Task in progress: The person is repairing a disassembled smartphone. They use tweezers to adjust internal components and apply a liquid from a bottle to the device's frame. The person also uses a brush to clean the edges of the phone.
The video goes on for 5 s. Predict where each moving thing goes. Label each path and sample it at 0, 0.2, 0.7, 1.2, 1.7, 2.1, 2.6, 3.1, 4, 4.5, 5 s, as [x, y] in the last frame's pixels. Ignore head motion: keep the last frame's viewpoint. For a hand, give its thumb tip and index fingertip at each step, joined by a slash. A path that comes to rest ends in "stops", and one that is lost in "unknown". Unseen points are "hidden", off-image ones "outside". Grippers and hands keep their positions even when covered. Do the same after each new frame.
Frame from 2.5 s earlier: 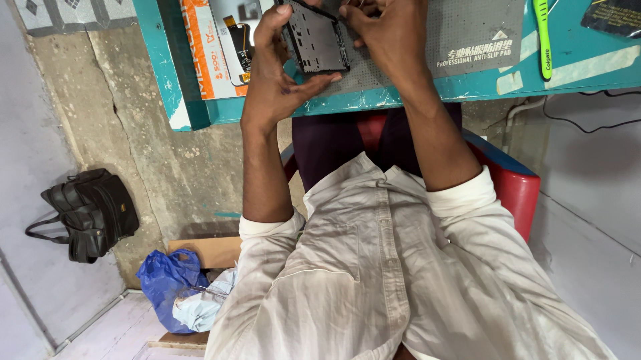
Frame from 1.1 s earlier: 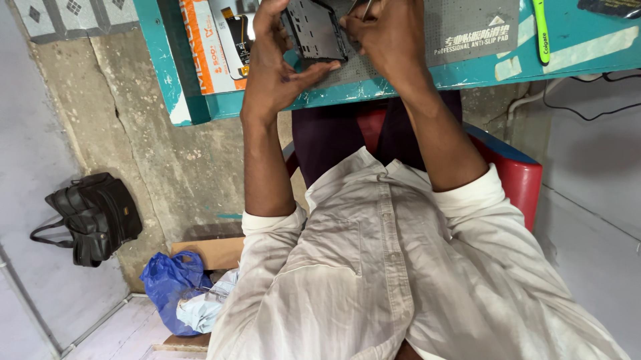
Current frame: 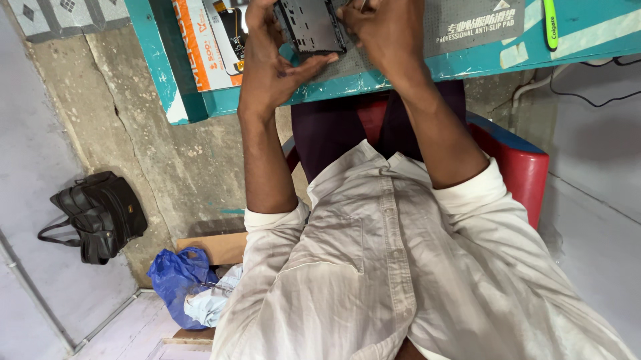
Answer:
black smartphone frame: [314, 22] [310, 22] [313, 25] [327, 27] [326, 29] [322, 26] [306, 25] [264, 130] [288, 68] [295, 65] [296, 65]
metal tweezers: [365, 5] [370, 12] [374, 20] [367, 19] [365, 15] [374, 14] [388, 8] [409, 4] outside outside outside
left hand: [335, 60]/outside [334, 61]/outside [334, 61]/outside [340, 61]/outside [340, 63]/outside [342, 63]/outside [341, 64]/[266, 4] [147, 187]/[229, 81] [231, 113]/[280, 5] [230, 100]/[285, 14] [227, 100]/[280, 10]
right hand: [341, 7]/[348, 18] [348, 23]/[360, 11] [351, 30]/[359, 18] [346, 23]/[356, 22] [348, 23]/[359, 18] [348, 21]/[360, 17] [365, 16]/[375, 6] [370, 25]/[385, 10] [370, 18]/[379, 5] [363, 17]/[375, 3] [371, 11]/outside

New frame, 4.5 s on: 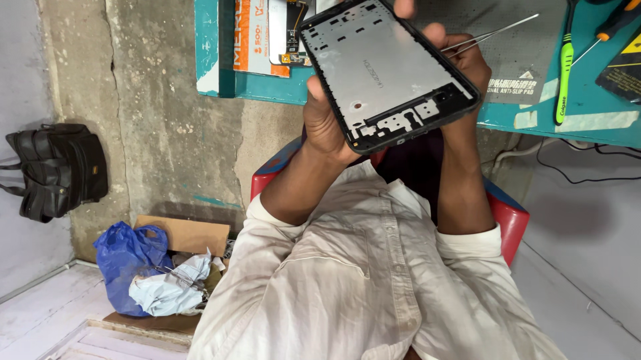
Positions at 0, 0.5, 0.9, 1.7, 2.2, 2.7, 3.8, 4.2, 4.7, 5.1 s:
black smartphone frame: [383, 72] [385, 72] [385, 69] [386, 66] [388, 65] [382, 62] [377, 54] [376, 57] [375, 52] [378, 62]
metal tweezers: [487, 35] [487, 35] [486, 33] [486, 33] [486, 33] [487, 32] [453, 45] [421, 44] [492, 29] [512, 43]
left hand: [313, 85]/[385, 25] [312, 84]/[384, 20] [311, 80]/[376, 16] [307, 77]/[384, 24] [311, 72]/[378, 53] [313, 85]/[373, 34] [384, 95]/[371, 26] [382, 96]/[370, 28] [379, 91]/[369, 24] [385, 105]/[385, 33]
right hand: [420, 51]/[433, 44] [426, 49]/[434, 41] [423, 48]/[434, 43] [420, 49]/[434, 42] [424, 48]/[434, 44] [424, 45]/[435, 44] [421, 48]/[440, 37] [401, 42]/[406, 51] [450, 35]/[480, 22] [444, 58]/[487, 42]

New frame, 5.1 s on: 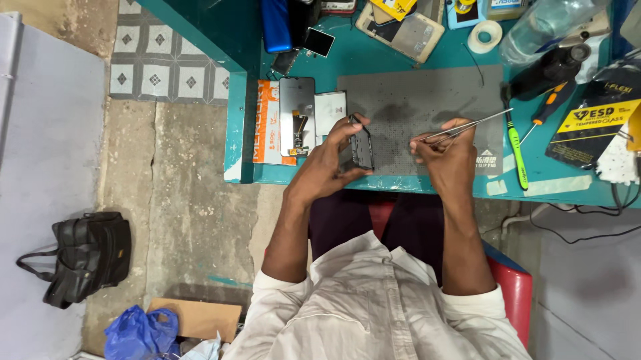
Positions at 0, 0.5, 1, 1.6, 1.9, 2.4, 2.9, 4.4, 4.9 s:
black smartphone frame: [361, 145] [360, 146] [359, 138] [362, 140] [361, 141] [363, 135] stops
metal tweezers: [464, 126] [477, 124] [473, 120] [440, 126] [433, 131] [429, 125] [424, 118] [413, 109] [417, 114]
left hand: [371, 175]/[361, 126] [369, 175]/[361, 124] [371, 168]/[355, 119] [370, 171]/[362, 121] [370, 174]/[363, 121] [374, 170]/[365, 116] [373, 167]/[358, 117] stops
right hand: [416, 139]/[445, 126] [430, 134]/[451, 125] [437, 126]/[447, 121] [408, 135]/[419, 118] [403, 138]/[415, 127] [400, 137]/[411, 125] [390, 126]/[408, 117] [385, 125]/[398, 114] [387, 127]/[400, 118]

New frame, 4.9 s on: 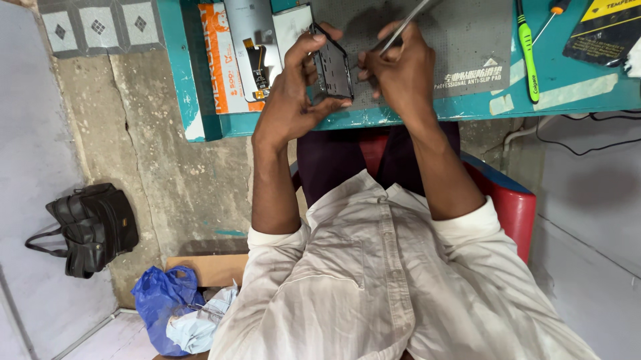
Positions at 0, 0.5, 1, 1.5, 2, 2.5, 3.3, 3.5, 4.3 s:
black smartphone frame: [332, 64] [330, 66] [330, 65] [331, 64] [334, 67] [333, 69] [335, 93] [341, 99] [346, 78]
metal tweezers: [403, 27] [407, 49] [411, 50] [404, 57] [388, 63] [390, 68] [386, 72] [382, 70] [435, 73]
left hand: [352, 104]/[322, 39] [349, 104]/[319, 39] [349, 103]/[316, 41] [347, 102]/[311, 42] [349, 104]/[314, 48] [347, 106]/[315, 49] [355, 117]/[330, 89] [354, 119]/[339, 106] [338, 77]/[348, 56]
right hand: [367, 51]/[382, 35] [367, 70]/[384, 56] [370, 71]/[384, 58] [370, 78]/[381, 68] [365, 75]/[372, 70] [366, 79]/[369, 78] [369, 80]/[370, 80] [367, 79]/[372, 78] [406, 76]/[401, 66]

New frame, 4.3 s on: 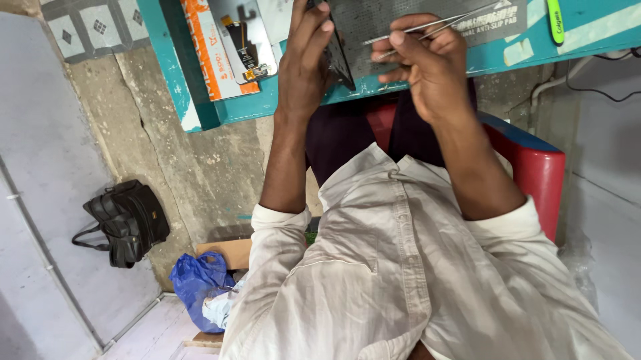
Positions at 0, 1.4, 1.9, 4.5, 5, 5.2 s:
metal tweezers: [433, 25] [406, 35] hidden hidden hidden hidden
left hand: [330, 46]/[330, 20] [351, 124]/outside [356, 124]/outside [356, 116]/outside [354, 110]/outside [352, 109]/outside
right hand: [398, 34]/[393, 23] [368, 38]/[365, 29] outside unknown

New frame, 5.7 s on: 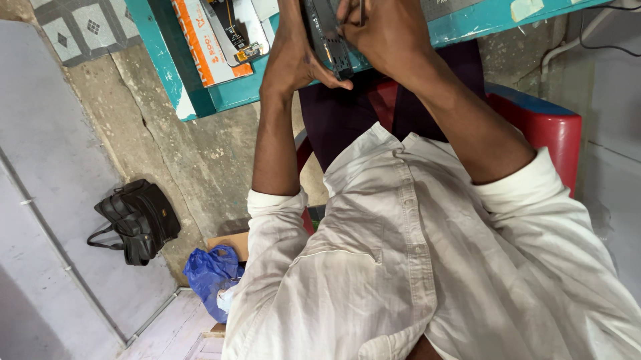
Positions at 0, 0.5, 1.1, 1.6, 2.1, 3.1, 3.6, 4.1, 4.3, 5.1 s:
black smartphone frame: [327, 30] [330, 22] [331, 26] [333, 29] [334, 31] [316, 15] [311, 22] [302, 15] [292, 26] [316, 62]
metal tweezers: [361, 12] [365, 13] [370, 15] [384, 23] [387, 32] outside stops
left hand: [351, 89]/outside [355, 75]/outside [353, 71]/outside [353, 75]/outside [353, 75]/outside [352, 96]/outside [326, 115]/outside [322, 114]/outside [316, 126]/outside [332, 176]/outside
right hand: [346, 24]/[349, 17] [344, 3]/[348, 7] [356, 28]/[357, 24] [361, 45]/[366, 42] [366, 44]/[368, 41] unknown

